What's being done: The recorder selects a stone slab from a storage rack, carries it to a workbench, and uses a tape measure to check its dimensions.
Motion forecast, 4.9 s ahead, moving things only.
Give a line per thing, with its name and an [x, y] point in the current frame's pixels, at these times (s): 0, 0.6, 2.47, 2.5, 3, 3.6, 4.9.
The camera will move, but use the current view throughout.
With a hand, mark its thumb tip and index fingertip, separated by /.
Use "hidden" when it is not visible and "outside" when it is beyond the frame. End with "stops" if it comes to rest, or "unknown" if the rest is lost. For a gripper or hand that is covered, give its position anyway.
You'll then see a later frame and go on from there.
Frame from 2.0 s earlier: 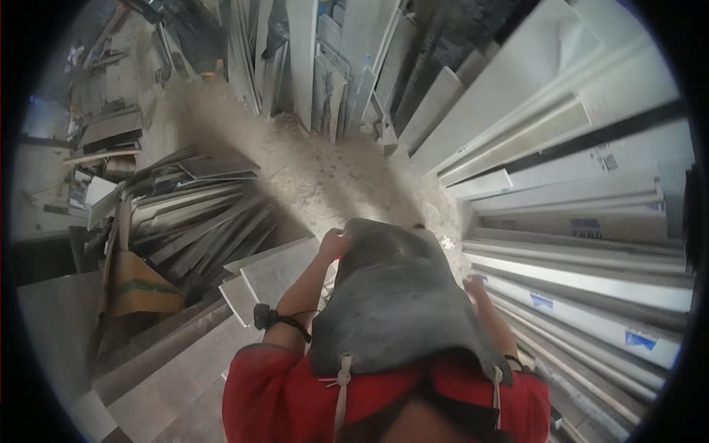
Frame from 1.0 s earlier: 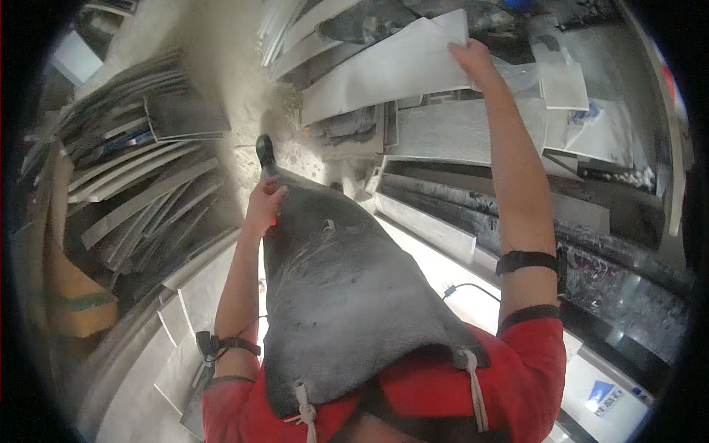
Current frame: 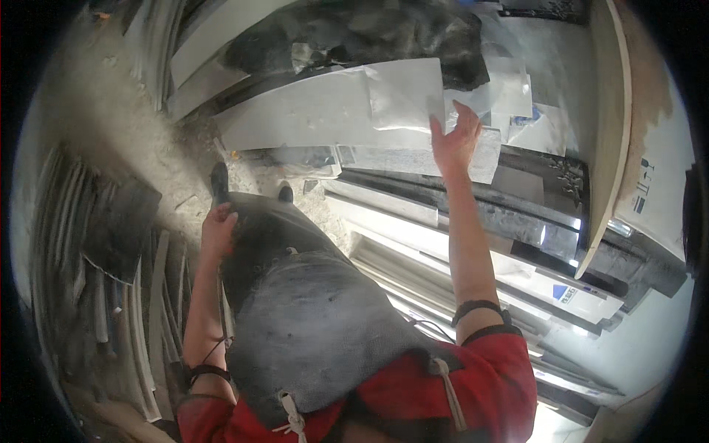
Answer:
long white stone slab: [332, 107] [345, 71] [285, 231] [287, 235] [305, 301] [322, 329] [363, 390]
left hand: [234, 214]/[228, 204] [229, 172]/[223, 163] [354, 272]/[362, 238] [364, 286]/[371, 251] [407, 358]/[418, 334] [394, 380]/[398, 379] [384, 410]/[385, 412]
right hand: [434, 114]/[454, 101] [434, 84]/[439, 95] [314, 202]/[295, 207] [317, 210]/[297, 215] [362, 311]/[347, 306] [359, 351]/[354, 341] [363, 395]/[366, 389]

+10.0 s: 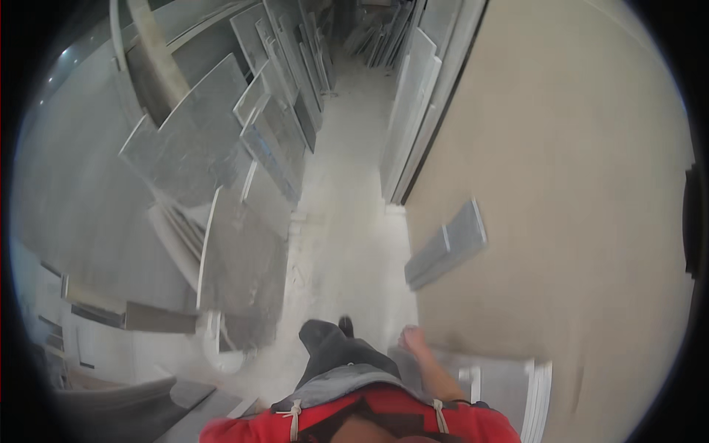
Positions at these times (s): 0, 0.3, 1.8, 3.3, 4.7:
red tape measure: hidden [279, 294] [334, 76] hidden [363, 26]
left hand: [280, 393]/[273, 395] [289, 278]/[284, 281] [341, 74]/[338, 76] [367, 26]/[363, 30] [368, 24]/[366, 28]
right hand: [402, 335]/[401, 338] [411, 289]/[415, 286] [401, 71]/[403, 73] [370, 27]/[373, 28] [385, 37]/[387, 38]

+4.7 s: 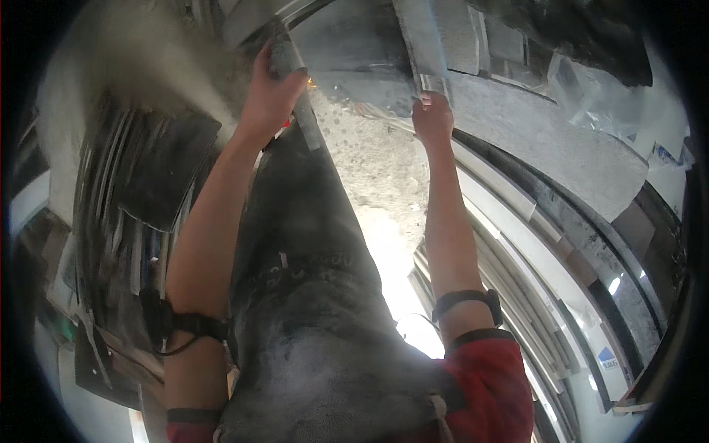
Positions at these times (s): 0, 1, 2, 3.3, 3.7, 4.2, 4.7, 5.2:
red tape measure: [286, 122] [264, 120] [281, 102] hidden hidden hidden hidden hidden
narrow dark mottled tile: [290, 78] [303, 85] [332, 85] hidden [397, 110] [397, 110] [358, 122] [295, 134]
notched gray tile pieces: [433, 72] [312, 58] [326, 63] [388, 90] [303, 143] stops
gray tile with blue edge: [419, 33] [419, 33] [419, 33] [408, 60] [369, 50] [357, 59] [329, 65] [280, 69]
thick beige stone slab: hidden hidden [411, 81] [396, 59] [374, 55] [355, 55] [329, 67] [313, 74]
left hand: [305, 69]/[274, 45] [283, 68]/[267, 58] [312, 51]/[287, 40] [402, 51]/[422, 47] [351, 67]/[367, 66] [328, 76]/[356, 70] [306, 88]/[339, 79] [249, 110]/[274, 103]
right hand: [417, 99]/[422, 94] [336, 128]/[335, 122] [333, 133]/[338, 114] [382, 121]/[406, 105] [408, 123]/[427, 119] [397, 128]/[406, 125] [371, 141]/[378, 138] [339, 152]/[348, 148]

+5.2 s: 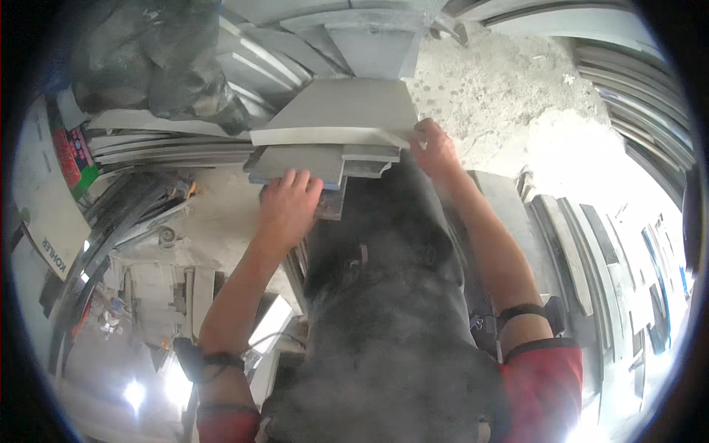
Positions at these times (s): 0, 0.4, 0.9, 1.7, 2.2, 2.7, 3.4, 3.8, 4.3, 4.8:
red tape measure: hidden hidden [376, 121] [445, 51] [442, 55] [444, 140] [468, 159] [465, 165] [447, 113] [442, 104]
narrow dark mottled tile: [329, 203] [327, 220] [306, 227] stops
gray tile with blue edge: [297, 164] [304, 178] [311, 189] stops
thick beige stone slab: [338, 113] [348, 118] [356, 120] stops
wide dark speckled tile: [371, 48] [371, 48] [371, 48] [371, 48] [371, 48] [374, 43] [374, 103] [378, 100] [360, 100] [360, 100]
small black tile: hidden hidden hidden hidden hidden hidden hidden hidden [296, 55] [306, 89]
left hand: [306, 208]/[310, 192] [313, 227]/[317, 201] [365, 105]/[374, 107] [324, 32]/[320, 34] [319, 35]/[313, 34] [335, 36]/[332, 20] [335, 147]/[337, 138] [333, 148]/[336, 138] [292, 59]/[294, 23] [278, 98]/[281, 92]
right hand: [414, 140]/[419, 128] [409, 150]/[416, 134] [366, 128]/[373, 93] [445, 44]/[439, 36] [445, 53]/[438, 41] [442, 139]/[435, 124] [460, 156]/[463, 145] [458, 162]/[464, 150] [442, 113]/[443, 93] [437, 104]/[436, 85]

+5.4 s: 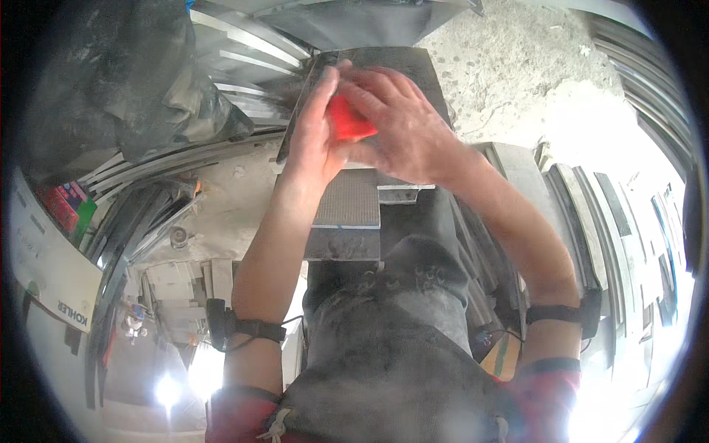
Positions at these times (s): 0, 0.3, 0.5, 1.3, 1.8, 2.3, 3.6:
red tape measure: [349, 117] [303, 143] [306, 164] [306, 167] hidden hidden hidden
wide dark speckled tile: [404, 83] [404, 83] [404, 83] [401, 141] [425, 111] [428, 113] [419, 110]
smooth dark gray tile: [371, 22] [352, 15] [345, 33] [424, 86] [531, 133] [506, 183] [491, 188]
left hand: [332, 79]/[347, 75] [293, 114]/[294, 108] [297, 137]/[297, 131] [326, 162]/[316, 143] [354, 164]/[348, 131] [340, 158]/[340, 134] [343, 163]/[344, 143]
right hand: [348, 127]/[344, 83] [405, 26]/outside [392, 42]/[386, 16] [472, 131]/[467, 128] [540, 173]/[540, 176] [509, 210]/[502, 223] [498, 226]/[501, 234]

